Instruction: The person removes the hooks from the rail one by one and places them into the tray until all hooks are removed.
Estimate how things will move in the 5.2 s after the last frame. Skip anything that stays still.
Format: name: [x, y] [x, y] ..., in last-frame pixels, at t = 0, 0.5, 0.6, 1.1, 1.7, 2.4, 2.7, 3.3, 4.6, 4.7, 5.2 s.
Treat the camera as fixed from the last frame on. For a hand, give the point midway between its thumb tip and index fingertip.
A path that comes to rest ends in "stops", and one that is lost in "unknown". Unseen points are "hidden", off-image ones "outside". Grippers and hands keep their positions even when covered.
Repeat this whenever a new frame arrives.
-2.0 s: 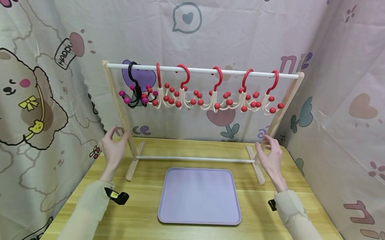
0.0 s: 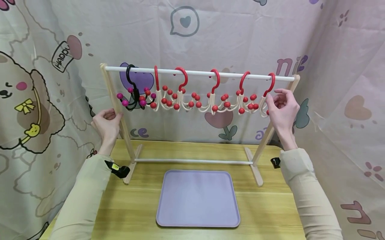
red and cream multi-prong hook: [264, 97] [265, 98] [264, 98] [265, 98] [265, 96] [265, 94] [267, 93] [272, 92] [257, 118] [252, 123] [216, 152]
right hand: [270, 91] [269, 85] [268, 85] [266, 85] [268, 83] [269, 81] [271, 80] [279, 82] [268, 111] [262, 117] [220, 148]

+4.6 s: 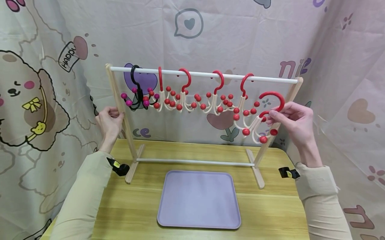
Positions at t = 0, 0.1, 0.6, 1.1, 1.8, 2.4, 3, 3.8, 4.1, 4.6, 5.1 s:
red and cream multi-prong hook: [259, 120] [254, 124] [218, 153] [190, 171] [178, 178] stops
right hand: [270, 113] [264, 119] [222, 149] [191, 167] [177, 174] [176, 175] [177, 175] [177, 173] [178, 170] [186, 155] [204, 133]

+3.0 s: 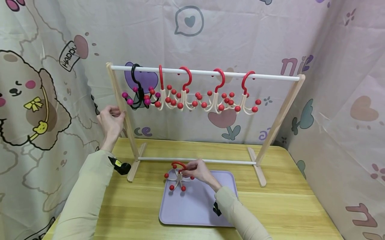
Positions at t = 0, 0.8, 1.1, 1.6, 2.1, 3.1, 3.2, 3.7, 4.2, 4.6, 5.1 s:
right hand: [178, 174] [178, 172] [180, 169] [187, 154] [205, 131] [240, 92] [241, 89] [240, 84] [239, 84] [241, 84] [245, 80]

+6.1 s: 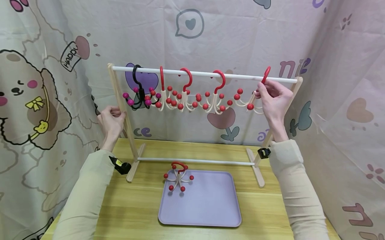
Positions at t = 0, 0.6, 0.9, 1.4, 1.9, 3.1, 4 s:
red and cream multi-prong hook: [255, 94] [257, 104] [255, 113] [240, 135] [216, 160] [200, 178] [200, 177]
right hand: [259, 80] [267, 93] [266, 105] [247, 129] [221, 154] [203, 173] [202, 174]

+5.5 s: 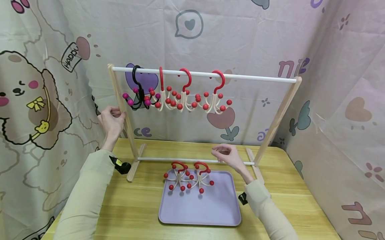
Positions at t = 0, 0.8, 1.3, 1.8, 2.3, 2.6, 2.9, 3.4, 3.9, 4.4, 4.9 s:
red and cream multi-prong hook: [215, 95] [215, 95] [215, 95] [214, 95] [214, 95] [215, 94] [216, 92] [220, 94] [226, 127] [224, 168] [223, 178]
right hand: [209, 153] [226, 97] [218, 86] [216, 85] [216, 85] [217, 84] [219, 82] [227, 87] [234, 124] [230, 164] [228, 174]

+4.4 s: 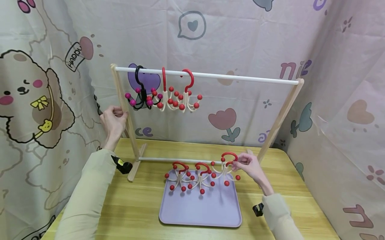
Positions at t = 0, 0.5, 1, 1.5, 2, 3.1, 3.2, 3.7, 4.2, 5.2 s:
red and cream multi-prong hook: [226, 169] [224, 179] [224, 181] stops
right hand: [231, 165] [229, 175] [229, 176] [229, 177] [229, 177] [229, 176] [229, 174] [231, 160] [229, 127] [188, 85]

